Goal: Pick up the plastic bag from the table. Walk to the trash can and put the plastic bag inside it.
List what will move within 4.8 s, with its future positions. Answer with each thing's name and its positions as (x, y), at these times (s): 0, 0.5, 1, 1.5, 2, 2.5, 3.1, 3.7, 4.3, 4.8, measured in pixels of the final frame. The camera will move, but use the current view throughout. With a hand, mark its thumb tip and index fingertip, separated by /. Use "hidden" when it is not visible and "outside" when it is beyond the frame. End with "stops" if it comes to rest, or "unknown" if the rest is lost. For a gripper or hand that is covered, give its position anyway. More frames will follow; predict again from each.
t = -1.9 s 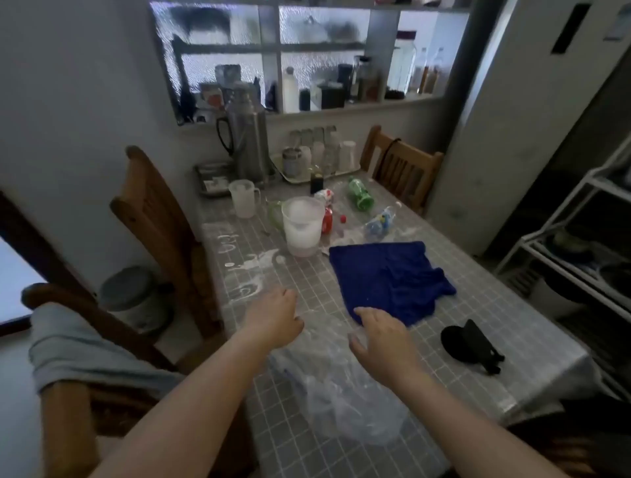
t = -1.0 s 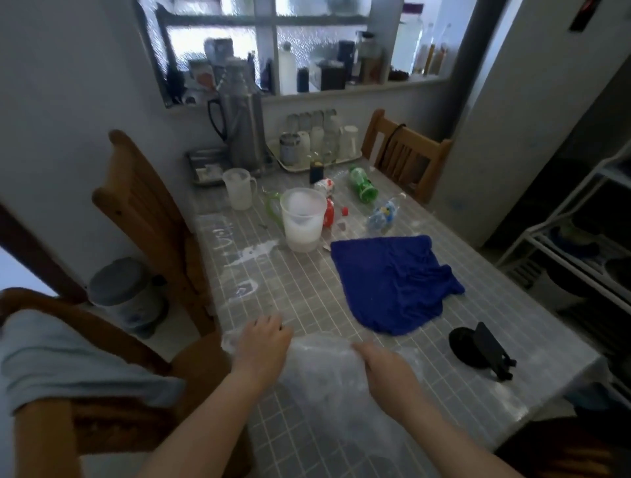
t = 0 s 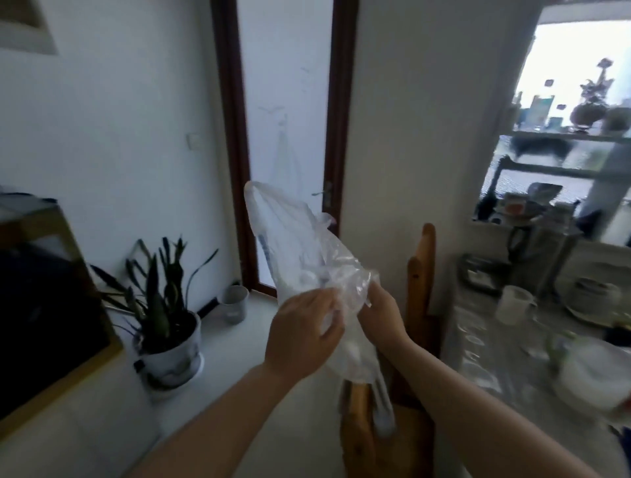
clear plastic bag: (315, 276) (205, 292) (193, 306) (218, 248) (218, 219) (226, 209) (246, 223) (231, 237) (229, 250) (232, 261)
left hand: (342, 312)/(340, 296) (183, 266)/(180, 230) (189, 258)/(189, 265) (216, 227)/(211, 230) (210, 208)/(207, 218) (217, 203)/(211, 216) (228, 234)/(231, 234) (220, 245)/(219, 247) (218, 260)/(220, 259) (217, 265)/(220, 268)
right hand: (350, 292)/(344, 291) (242, 277)/(231, 277) (219, 250)/(225, 243) (211, 246)/(231, 227) (232, 218)/(232, 217) (237, 202)/(242, 206) (249, 213)/(254, 218) (244, 237)/(241, 234) (235, 247)/(237, 250) (235, 254)/(237, 264)

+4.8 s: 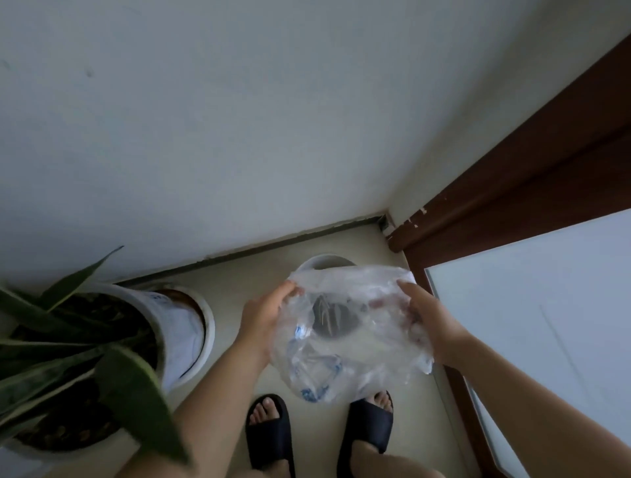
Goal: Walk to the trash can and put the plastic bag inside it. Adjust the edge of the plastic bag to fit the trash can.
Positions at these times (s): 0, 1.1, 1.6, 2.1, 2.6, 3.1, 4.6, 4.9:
clear plastic bag: (350, 333) (328, 305) (327, 302) (325, 296) (311, 299) (326, 295) (332, 298) (331, 302)
left hand: (299, 283)/(304, 293) (325, 268)/(336, 280) (326, 291)/(328, 284) (290, 281)/(291, 278) (293, 274)/(294, 273) (286, 271)/(291, 273) (315, 333)/(323, 315) (309, 325)/(317, 318)
right hand: (397, 280)/(373, 309) (335, 271)/(326, 288) (322, 290)/(323, 294) (350, 272)/(352, 271) (331, 294)/(328, 288) (363, 262)/(361, 260) (355, 342)/(345, 324) (361, 327)/(354, 322)

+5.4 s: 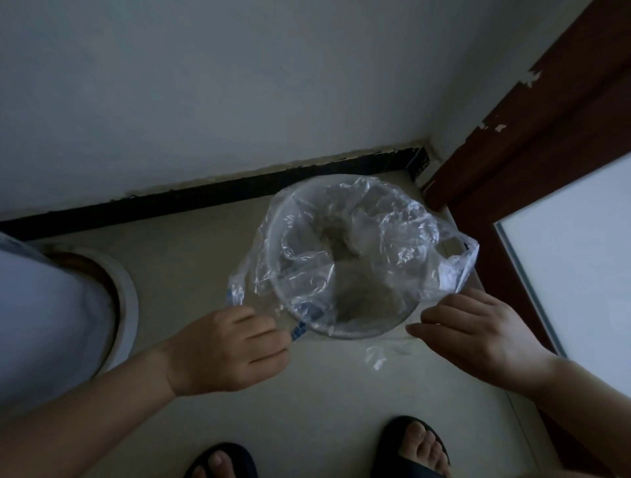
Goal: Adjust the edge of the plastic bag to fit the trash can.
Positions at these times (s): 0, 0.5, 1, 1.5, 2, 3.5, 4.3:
clear plastic bag: (350, 261) (352, 249) (345, 241) (340, 203) (344, 200) (337, 204) (349, 205)
small round open gray trash can: (345, 258) (345, 258) (345, 248) (342, 212) stops
left hand: (277, 338)/(276, 347) (233, 293)/(248, 270) (314, 262)/(263, 194) (310, 222)/(267, 151) (349, 215)/(332, 162) (328, 234)/(324, 207) (322, 217)/(317, 173)
right hand: (423, 327)/(412, 321) (468, 282)/(462, 262) (388, 250)/(418, 190) (382, 202)/(399, 151) (364, 219)/(375, 136) (378, 197)/(348, 170) (352, 293)/(328, 254)

